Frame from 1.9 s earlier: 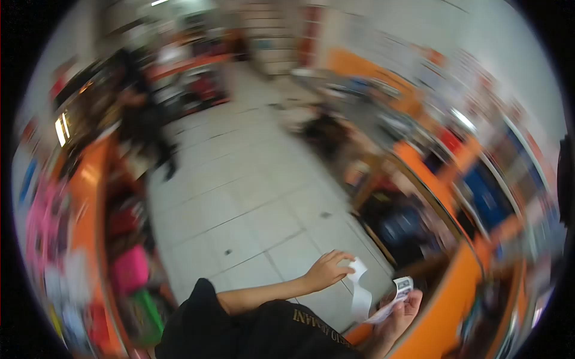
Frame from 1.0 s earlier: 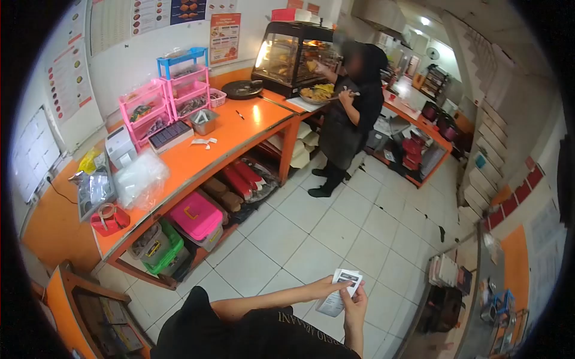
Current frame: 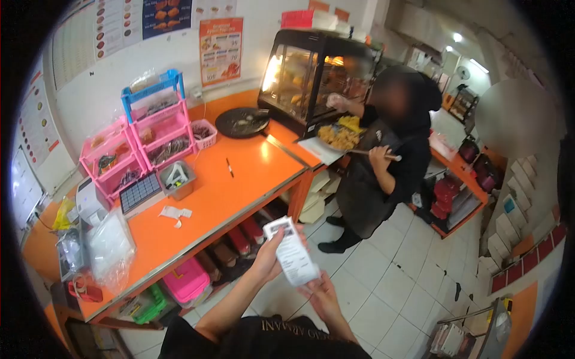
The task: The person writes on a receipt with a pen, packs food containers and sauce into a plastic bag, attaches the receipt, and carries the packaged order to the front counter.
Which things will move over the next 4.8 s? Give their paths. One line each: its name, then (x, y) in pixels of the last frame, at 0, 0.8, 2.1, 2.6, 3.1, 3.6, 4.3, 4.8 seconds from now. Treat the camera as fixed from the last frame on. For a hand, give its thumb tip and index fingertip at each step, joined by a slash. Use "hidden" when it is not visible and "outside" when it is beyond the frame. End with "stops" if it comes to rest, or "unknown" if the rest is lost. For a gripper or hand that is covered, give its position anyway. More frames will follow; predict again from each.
long printed receipt: (292, 252) (312, 122) outside outside outside (291, 32) (280, 102) (287, 104)
red and white paper food box: hidden hidden hidden hidden outside (257, 36) (258, 122) (272, 124)
red and white paper food box: hidden hidden hidden hidden hidden (288, 27) (266, 105) (262, 99)
left hand: (278, 224)/(297, 225) (291, 100)/(306, 98) outside outside outside (294, 32)/(292, 25) (271, 92)/(269, 96) (282, 93)/(275, 98)
right hand: (309, 280)/(307, 269) (335, 143)/(330, 148) (349, 5)/(354, 2) outside outside (297, 25)/(289, 25) (263, 79)/(259, 81) (266, 74)/(263, 75)

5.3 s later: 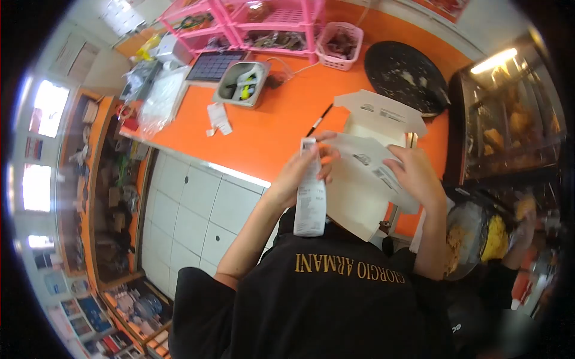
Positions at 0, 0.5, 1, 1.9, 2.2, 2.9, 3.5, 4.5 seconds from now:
long printed receipt: (310, 190) (291, 169) (257, 150) (202, 105) (206, 106) (238, 132) (265, 147) (280, 170)
red and white paper food box: (361, 188) (375, 172) (381, 173) stops
brown sauce packet: hidden hidden hidden hidden hidden (266, 73) (292, 151) (375, 167)
brown sauce packet: hidden hidden hidden hidden hidden (266, 83) (278, 157) (298, 180)
left hand: (316, 143)/(333, 134) (263, 115)/(291, 105) (233, 106)/(255, 97) (188, 87)/(199, 81) (192, 87)/(202, 81) (265, 83)/(272, 71) (286, 152)/(273, 146) (296, 173)/(288, 172)
right hand: (387, 161)/(388, 155) (382, 144)/(384, 140) (365, 87)/(368, 85) (355, 43)/(358, 38) (344, 38)/(347, 33) (280, 67)/(286, 67) (288, 146)/(296, 135) (377, 168)/(383, 161)

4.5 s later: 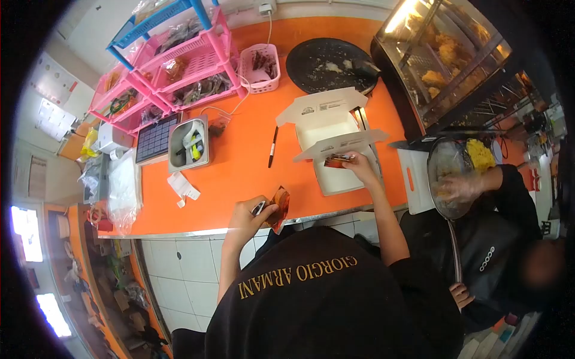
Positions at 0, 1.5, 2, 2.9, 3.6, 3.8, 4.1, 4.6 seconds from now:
long printed receipt: (259, 208) (232, 228) (235, 232) (155, 243) (211, 202) (228, 187) stops
brown sauce packet: (279, 209) (321, 126) (318, 121) stops
black and white pen: (273, 146) (273, 146) (273, 146) (273, 146) (273, 146) (272, 158) (269, 163) (257, 197)
left hand: (273, 204)/(267, 207) (244, 214)/(240, 198) (247, 214)/(242, 200) (156, 250)/(139, 241) (209, 212)/(204, 194) (230, 200)/(223, 183) (237, 206)/(224, 184) (239, 208)/(223, 183)
right hand: (341, 162)/(342, 153) (322, 121)/(321, 118) (314, 110)/(314, 109) (170, 255)/(175, 258) (268, 148)/(269, 142) (276, 154)/(274, 149) (256, 166)/(258, 165) (237, 198)/(243, 198)

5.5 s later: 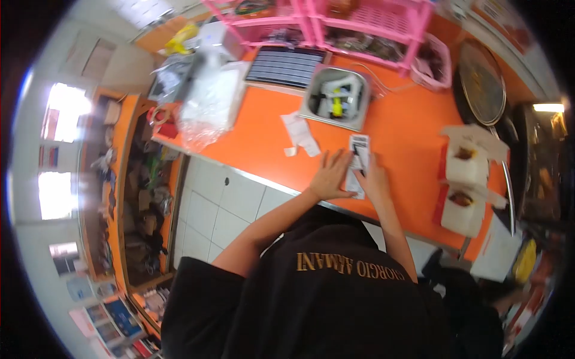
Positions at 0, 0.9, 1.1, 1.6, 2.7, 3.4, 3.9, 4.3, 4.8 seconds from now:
clear plastic bag: hidden (206, 103) (206, 103) (198, 107) (177, 108) (198, 125) (178, 121) (170, 109) (168, 115)
left hand: (355, 191)/(348, 150) (187, 138)/(182, 129) (181, 112)/(180, 112) (157, 110)/(158, 105) (143, 145)/(159, 123) (173, 120)/(177, 119) (173, 123)/(174, 120) (150, 115)/(147, 115) (155, 118)/(152, 111)
right hand: (355, 166)/(369, 154) (281, 164)/(282, 156) (202, 146)/(195, 138) (211, 111)/(213, 105) (195, 78)/(195, 74) (225, 94)/(232, 89) (167, 126)/(176, 125) (199, 90)/(194, 75) (165, 118)/(164, 116)

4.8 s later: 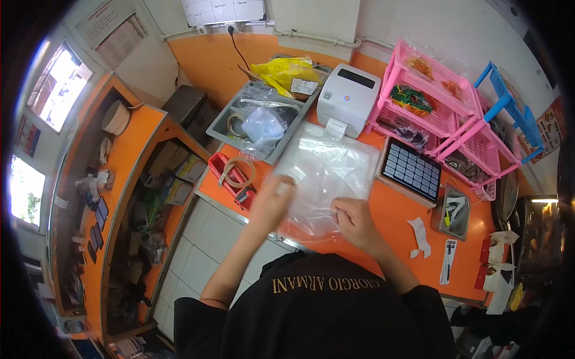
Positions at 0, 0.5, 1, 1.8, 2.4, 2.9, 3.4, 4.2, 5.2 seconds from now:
clear plastic bag: (316, 202) (323, 181) (302, 178) (327, 165) (317, 212) stops
yellow pack of disposable gloves: (287, 74) (287, 74) (287, 74) (291, 68) (323, 47) (335, 130) (316, 153) (279, 124) (291, 149)
left hand: (289, 198)/(290, 187) (251, 196)/(257, 177) (232, 164)/(231, 146) (282, 70)/(284, 65) (288, 36)/(288, 39) (306, 125)/(319, 121) (304, 152)/(313, 151) (252, 124)/(262, 116) (258, 154)/(270, 142)
right hand: (335, 214)/(335, 210) (402, 166)/(405, 152) (369, 210)/(356, 191) (371, 164)/(376, 156) (366, 153)/(371, 139) (342, 163)/(345, 148) (324, 184)/(322, 176) (330, 183)/(325, 172) (348, 185)/(347, 181)

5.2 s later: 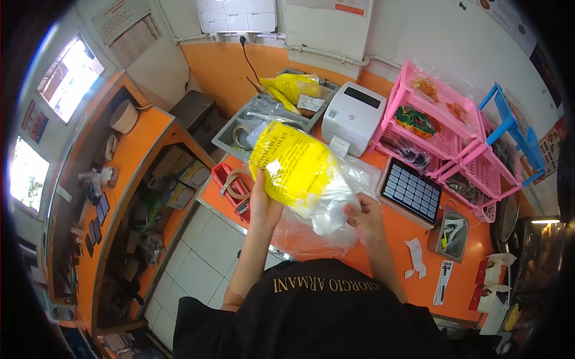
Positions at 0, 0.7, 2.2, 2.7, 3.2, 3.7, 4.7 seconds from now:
yellow pack of disposable gloves: (293, 166) (304, 191) (235, 144) (236, 148) (233, 113) (254, 123) (243, 148)
folded translucent plastic glove: (331, 208) (440, 164) hidden hidden hidden hidden hidden
left hand: (260, 168)/(273, 157) (281, 184)/(289, 180) (235, 120)/(241, 104) (233, 143)/(232, 140) (253, 93)/(249, 90) (288, 138)/(288, 128) (230, 148)/(237, 137)
right hand: (345, 205)/(345, 201) (416, 195)/(423, 183) (343, 231)/(343, 213) (339, 235)/(338, 218) (341, 223)/(341, 213) (285, 149)/(295, 122) (263, 150)/(272, 141)

